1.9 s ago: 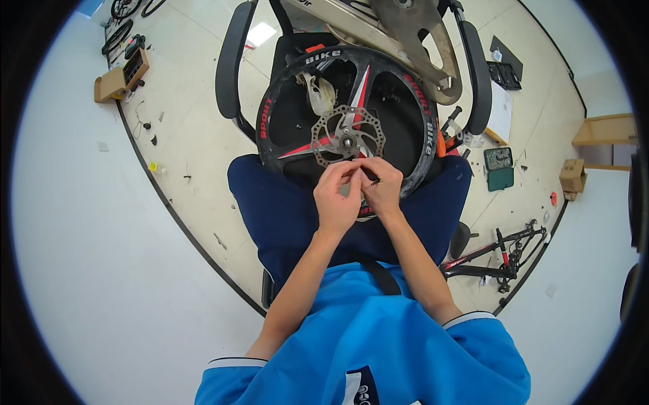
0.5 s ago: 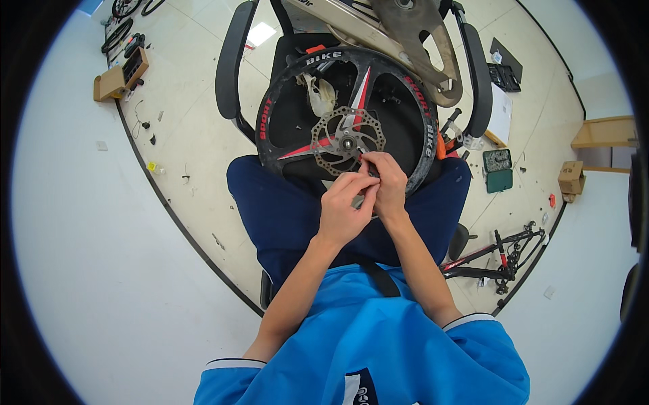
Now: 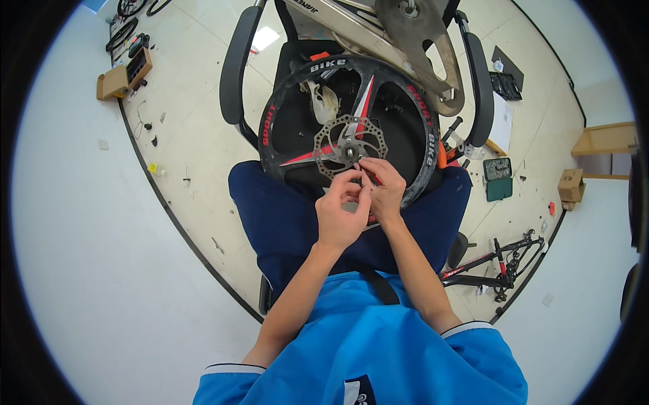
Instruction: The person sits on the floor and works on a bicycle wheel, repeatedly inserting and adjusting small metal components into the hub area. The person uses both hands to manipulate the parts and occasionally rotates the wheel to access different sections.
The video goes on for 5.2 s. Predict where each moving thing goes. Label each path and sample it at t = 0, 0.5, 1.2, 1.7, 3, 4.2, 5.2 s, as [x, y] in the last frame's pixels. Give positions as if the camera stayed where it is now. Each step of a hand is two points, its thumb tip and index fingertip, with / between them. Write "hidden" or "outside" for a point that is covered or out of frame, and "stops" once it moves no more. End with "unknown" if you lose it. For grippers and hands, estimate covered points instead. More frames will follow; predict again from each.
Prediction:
black L-shaped hex key: [371, 176] [363, 176] [366, 182] [362, 173] [364, 170] [359, 200] [379, 199]
left hand: [367, 190]/[362, 175] [368, 177]/[363, 168] [369, 177]/[361, 164] [366, 168]/[357, 165] [370, 171]/[364, 162] [373, 204]/[362, 205] [315, 142]/[307, 144]
right hand: [362, 171]/[363, 160] [359, 167]/[365, 159] [363, 168]/[363, 157] [364, 167]/[366, 158] [361, 167]/[361, 157] [379, 190]/[377, 191] [381, 187]/[368, 200]

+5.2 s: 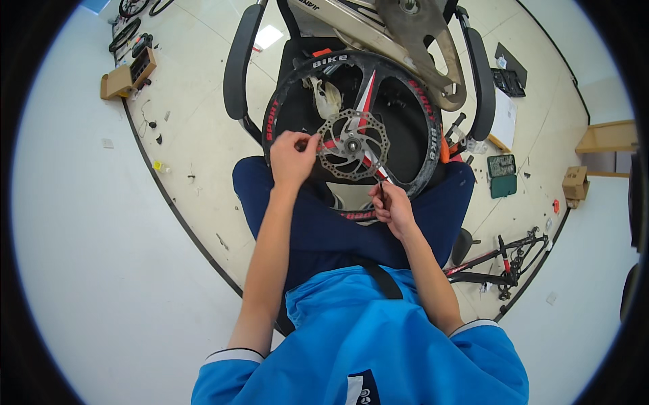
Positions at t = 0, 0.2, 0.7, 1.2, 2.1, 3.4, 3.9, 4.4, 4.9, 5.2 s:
black L-shaped hex key: [382, 193] [384, 196] [372, 205] [370, 164] [372, 146] [352, 147] [367, 146] [359, 146] [360, 136] [361, 133]
left hand: [319, 137]/[310, 140] [313, 123]/[306, 130] [313, 173]/[312, 177] [354, 165]/[353, 163] [355, 145]/[351, 136] [349, 145]/[349, 136] [352, 142]/[356, 131] [350, 142]/[348, 134] [353, 138]/[351, 130] [355, 140]/[355, 124]
right hand: [384, 182]/[371, 195] [386, 185]/[375, 198] [369, 190]/[362, 203] [373, 158]/[366, 159] [365, 145]/[365, 138] [351, 149]/[350, 137] [355, 144]/[357, 133] [350, 144]/[347, 133] [351, 140]/[356, 133] [352, 138]/[353, 129]

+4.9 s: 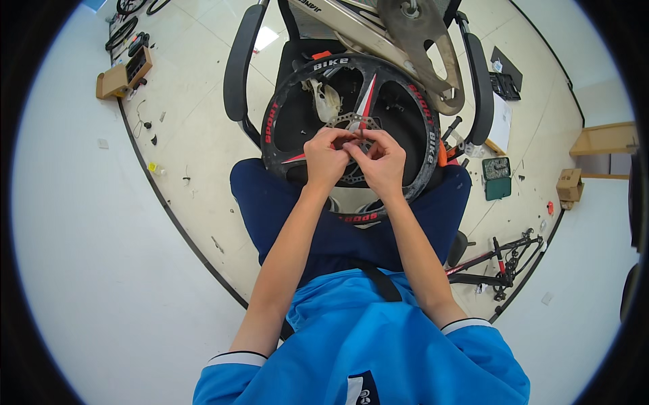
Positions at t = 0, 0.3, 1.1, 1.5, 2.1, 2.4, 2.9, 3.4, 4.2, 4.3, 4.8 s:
black L-shaped hex key: [359, 140] [360, 137] [359, 150] [362, 152] [365, 150] [375, 141] [421, 152] [396, 156] [397, 172] [398, 172] [390, 161]
left hand: [352, 141]/[351, 133] [354, 143]/[355, 127] [349, 142]/[344, 140] [351, 144]/[354, 131] [352, 140]/[348, 132] [354, 141]/[349, 135] [356, 136]/[345, 141] [355, 142]/[346, 148] [293, 128]/[286, 136] [295, 129]/[289, 137] [317, 150]/[315, 151]
right hand: [351, 144]/[356, 137] [351, 141]/[352, 133] [347, 148]/[351, 137] [352, 146]/[351, 135] [355, 144]/[355, 136] [368, 140]/[369, 134] [408, 147]/[406, 145] [390, 154]/[385, 155] [393, 167]/[388, 169] [396, 167]/[391, 170] [378, 155]/[377, 161]

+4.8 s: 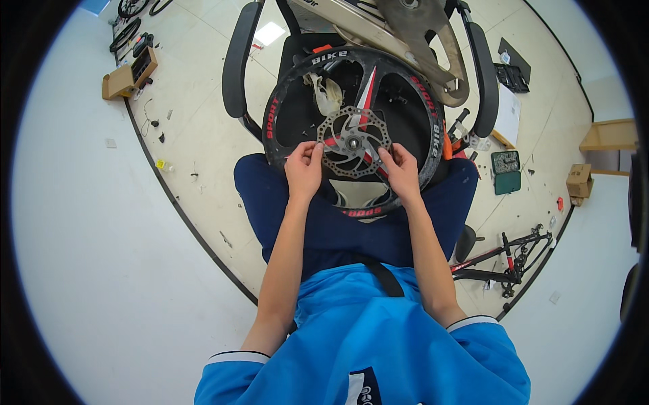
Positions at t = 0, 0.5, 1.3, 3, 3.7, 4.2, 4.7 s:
black L-shaped hex key: [392, 154] [405, 148] [401, 139] [397, 129] stops
left hand: [319, 144]/[318, 146] [313, 141]/[314, 136] [325, 135]/[320, 128] [324, 142]/[319, 140] stops
right hand: [380, 149]/[380, 155] [400, 149]/[389, 152] [380, 140]/[388, 133] [379, 130]/[382, 124] stops

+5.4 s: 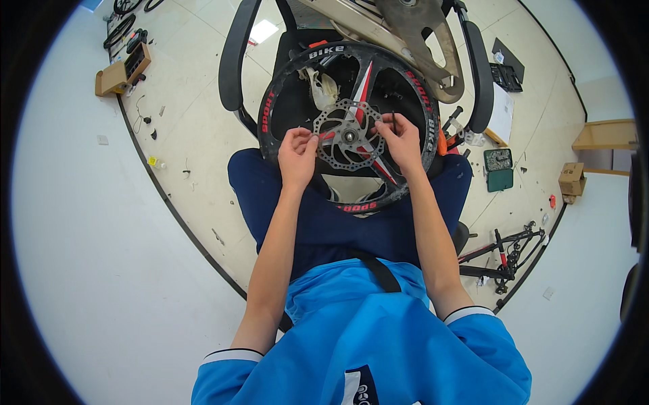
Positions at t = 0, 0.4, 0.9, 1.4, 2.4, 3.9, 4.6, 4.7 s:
black L-shaped hex key: [393, 125] [426, 145] [423, 167] [399, 165] [399, 168] [399, 165] [372, 125] [371, 125]
left hand: [315, 137]/[310, 133] [302, 125]/[297, 120] [295, 117]/[293, 114] [339, 129]/[335, 124] [344, 131]/[347, 126] stops
right hand: [377, 124]/[378, 122] [412, 140]/[410, 140] [426, 155]/[414, 158] [402, 157]/[391, 162] [398, 162]/[388, 166] [398, 159]/[389, 164] [370, 123]/[362, 121] [369, 124]/[362, 121]

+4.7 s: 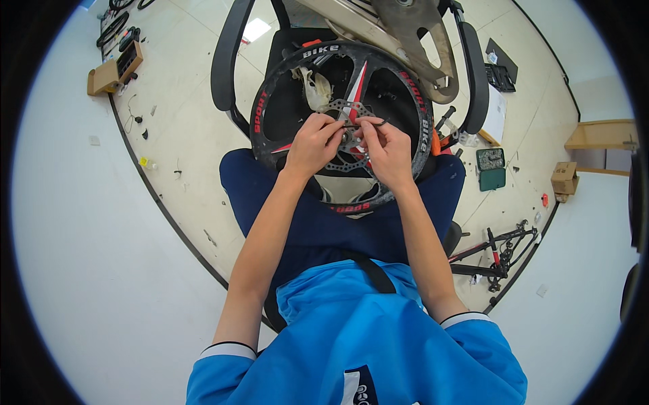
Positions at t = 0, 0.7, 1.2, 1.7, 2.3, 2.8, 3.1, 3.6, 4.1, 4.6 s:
black L-shaped hex key: [365, 126] [361, 125] [355, 126] [358, 130] [355, 138] [353, 126] [349, 128] [346, 127] [349, 123] [355, 120]
left hand: [341, 132]/[343, 122] [340, 132]/[343, 123] [342, 133]/[344, 124] [340, 132]/[341, 125] [339, 134]/[343, 124] [340, 130]/[345, 123] [340, 131]/[342, 123] [339, 131]/[343, 124] [339, 130]/[345, 121] [307, 137]/[295, 132]
right hand: [363, 124]/[356, 121] [352, 128]/[349, 122] [347, 128]/[350, 122] [349, 131]/[348, 126] [346, 136]/[345, 128] [346, 130]/[344, 119] [343, 132]/[347, 122] [344, 131]/[342, 120] [344, 127]/[343, 117] [347, 125]/[343, 116]

